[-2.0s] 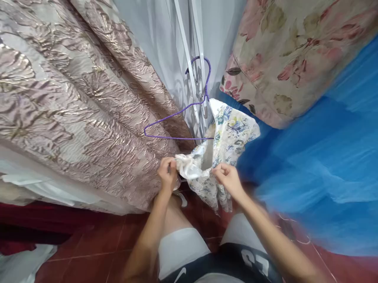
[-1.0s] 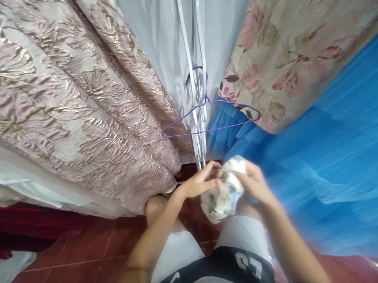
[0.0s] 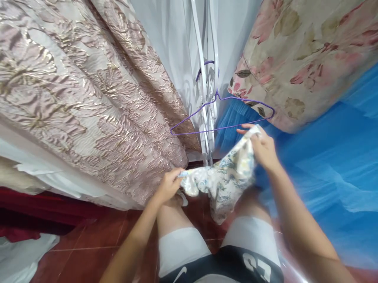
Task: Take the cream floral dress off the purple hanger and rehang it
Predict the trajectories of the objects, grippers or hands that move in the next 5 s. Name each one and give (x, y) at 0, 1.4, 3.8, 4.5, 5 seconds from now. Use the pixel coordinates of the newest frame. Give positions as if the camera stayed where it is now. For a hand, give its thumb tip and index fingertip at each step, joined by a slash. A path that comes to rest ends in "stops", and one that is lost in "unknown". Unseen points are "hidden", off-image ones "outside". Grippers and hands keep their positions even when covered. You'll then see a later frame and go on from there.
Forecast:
cream floral dress: (226, 177) (206, 166) hidden (196, 163) (193, 160)
purple hanger: (219, 110) (218, 122) hidden hidden (204, 121)
left hand: (183, 176)/(188, 176) (191, 122)/(189, 117) unknown
right hand: (249, 133)/(238, 134) (232, 149)/(225, 158) (217, 225)/(206, 209) (218, 180)/(217, 178) (207, 170)/(209, 175)

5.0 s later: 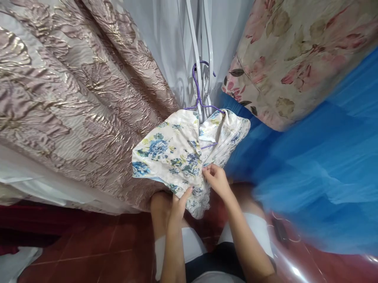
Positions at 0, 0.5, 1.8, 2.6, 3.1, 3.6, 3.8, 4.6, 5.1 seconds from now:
cream floral dress: (189, 160) (191, 152) (195, 159) (197, 160) (185, 149) (209, 158) (210, 174) (230, 197) (200, 193)
left hand: (190, 188)/(184, 177) (208, 185)/(208, 182) (208, 194)/(210, 199) (194, 120)/(194, 126) (125, 87)/(131, 98) (173, 156)/(176, 162) (194, 170)/(196, 174) (193, 193)/(189, 200) (161, 164)/(165, 167)
right hand: (203, 169)/(205, 174) (208, 183)/(208, 187) (199, 124)/(202, 137) (198, 130)/(204, 141) (194, 158)/(197, 165) (200, 180)/(205, 186) (207, 185)/(211, 191) (267, 157)/(261, 163) (224, 185)/(220, 185)

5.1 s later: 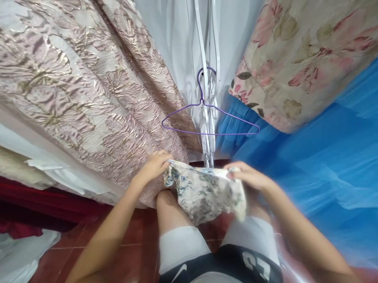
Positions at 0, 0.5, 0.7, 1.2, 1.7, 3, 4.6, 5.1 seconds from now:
cream floral dress: (204, 191) (192, 160) (195, 158) (194, 158) (199, 163) (224, 161) (200, 186) (205, 169)
left hand: (169, 162)/(172, 165) (156, 117)/(163, 115) (166, 117)/(173, 114) (158, 117)/(164, 115) (168, 117)/(172, 115) (181, 119)/(184, 125) unknown
right hand: (227, 183)/(224, 184) (220, 151)/(217, 130) (221, 152)/(215, 139) (222, 152)/(214, 145) (225, 153)/(215, 145) unknown

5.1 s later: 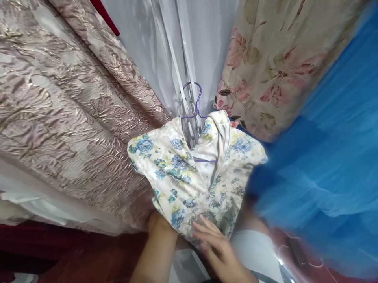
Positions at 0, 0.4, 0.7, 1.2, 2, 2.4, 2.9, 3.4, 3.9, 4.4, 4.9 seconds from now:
cream floral dress: (193, 185) (197, 175) (198, 166) (201, 169) (205, 154) (203, 155) (203, 155) (202, 153) (202, 153) (205, 157) (198, 174)
right hand: (200, 246)/(190, 234) (209, 199)/(207, 195) (200, 183)/(202, 185) (207, 197)/(209, 204) (213, 197)/(214, 204) (216, 197)/(216, 205) (220, 198)/(220, 205) (217, 181)/(216, 182) (208, 168)/(208, 171) (208, 191)/(210, 199) (193, 136)/(195, 145)

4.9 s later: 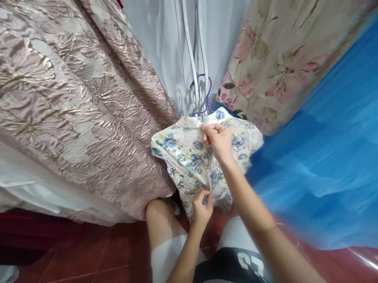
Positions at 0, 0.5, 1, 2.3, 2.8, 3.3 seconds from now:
cream floral dress: (204, 161) (207, 164) (208, 142) (224, 161) (233, 206) (220, 178)
left hand: (211, 195)/(212, 199) (195, 138)/(199, 128) (201, 112)/(201, 116) (193, 167)/(195, 168) (221, 206)/(218, 201) (186, 190)/(175, 203)
right hand: (203, 123)/(204, 132) (208, 132)/(208, 138) (204, 142)/(205, 148) (210, 184)/(211, 187) (233, 187)/(233, 195) (237, 121)/(242, 126)

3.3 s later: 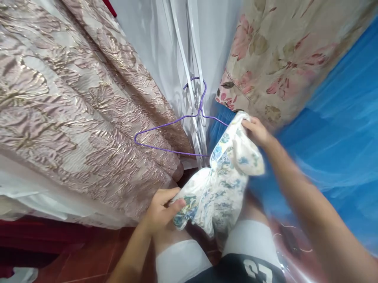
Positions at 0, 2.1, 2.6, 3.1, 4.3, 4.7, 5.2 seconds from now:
cream floral dress: (220, 185) hidden hidden (190, 172) (195, 166) (198, 172) (193, 152)
purple hanger: (195, 134) hidden hidden (192, 121) stops
right hand: (237, 123)/(242, 128) (215, 243)/(201, 235) (215, 226)/(205, 223) (203, 188)/(205, 189) (192, 129)/(194, 141) (195, 145)/(197, 154) (191, 163)/(197, 170)

